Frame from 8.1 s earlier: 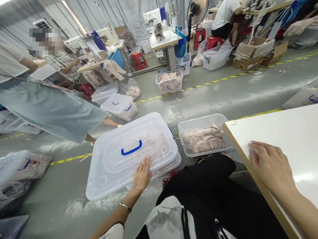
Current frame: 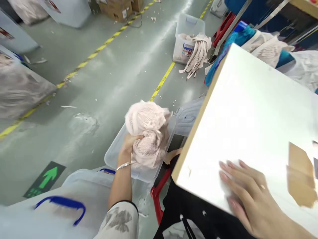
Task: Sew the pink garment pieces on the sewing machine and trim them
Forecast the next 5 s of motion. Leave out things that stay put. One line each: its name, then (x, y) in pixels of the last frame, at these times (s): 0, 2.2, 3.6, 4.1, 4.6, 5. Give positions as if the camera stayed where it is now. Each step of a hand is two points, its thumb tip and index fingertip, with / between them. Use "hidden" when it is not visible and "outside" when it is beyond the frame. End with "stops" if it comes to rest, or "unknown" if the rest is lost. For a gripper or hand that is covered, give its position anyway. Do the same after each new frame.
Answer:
stack of pink lace bra pieces: (148, 133) outside outside outside outside outside
left hand: (141, 136)/(141, 130) outside outside outside outside outside
right hand: (230, 196)/(222, 177) outside outside outside outside outside

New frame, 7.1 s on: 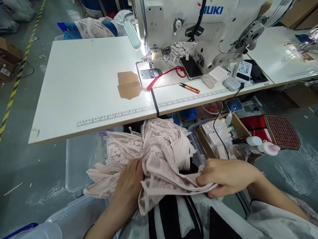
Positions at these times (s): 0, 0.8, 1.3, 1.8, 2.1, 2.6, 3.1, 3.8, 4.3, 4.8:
stack of pink lace bra pieces: (147, 163) (148, 163) (148, 166) (145, 175) (153, 158) (146, 156) (148, 155) (149, 155) (150, 148) (150, 157)
left hand: (143, 176)/(149, 162) (146, 170)/(144, 147) (145, 197)/(160, 199) (126, 195)/(137, 198) (146, 180)/(148, 182) (139, 172)/(143, 168) (144, 176)/(147, 166) (145, 177)/(147, 169) (153, 160)/(146, 147) (151, 142)/(145, 141)
right hand: (210, 194)/(209, 193) (214, 195)/(223, 210) (189, 177)/(183, 170) (193, 180)/(184, 188) (207, 155)/(201, 158) (182, 146)/(179, 137) (188, 166)/(185, 155) (188, 145)/(183, 131) (172, 128)/(179, 128) (186, 145)/(187, 148)

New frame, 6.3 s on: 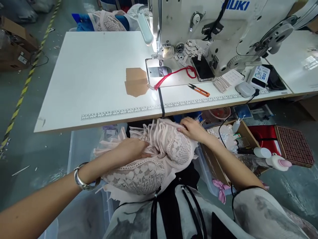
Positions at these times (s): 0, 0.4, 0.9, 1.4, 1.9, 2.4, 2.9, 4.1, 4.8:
stack of pink lace bra pieces: (152, 158) (150, 161) (151, 158) (163, 161) (158, 155) (154, 160) (154, 161) (164, 166) (165, 164)
left hand: (149, 154)/(143, 151) (146, 157)/(144, 154) (151, 168)/(142, 164) (159, 180)/(161, 160) (164, 171)/(153, 158) (159, 172)/(149, 148) (160, 170)/(155, 156) (153, 162)/(149, 167) (160, 153)/(161, 145)
right hand: (177, 129)/(180, 127) (184, 146)/(183, 133) (190, 143)/(190, 142) unknown

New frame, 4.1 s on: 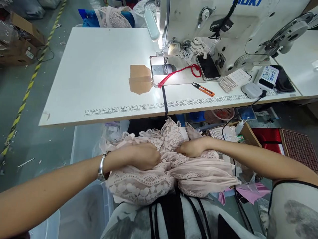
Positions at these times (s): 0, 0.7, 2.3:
stack of pink lace bra pieces: (165, 165) (166, 163) (162, 171)
left hand: (154, 160)/(150, 165) (162, 151)/(162, 144) (153, 165)/(154, 159)
right hand: (184, 152)/(180, 156) (180, 147)/(177, 146) (173, 147)/(169, 145)

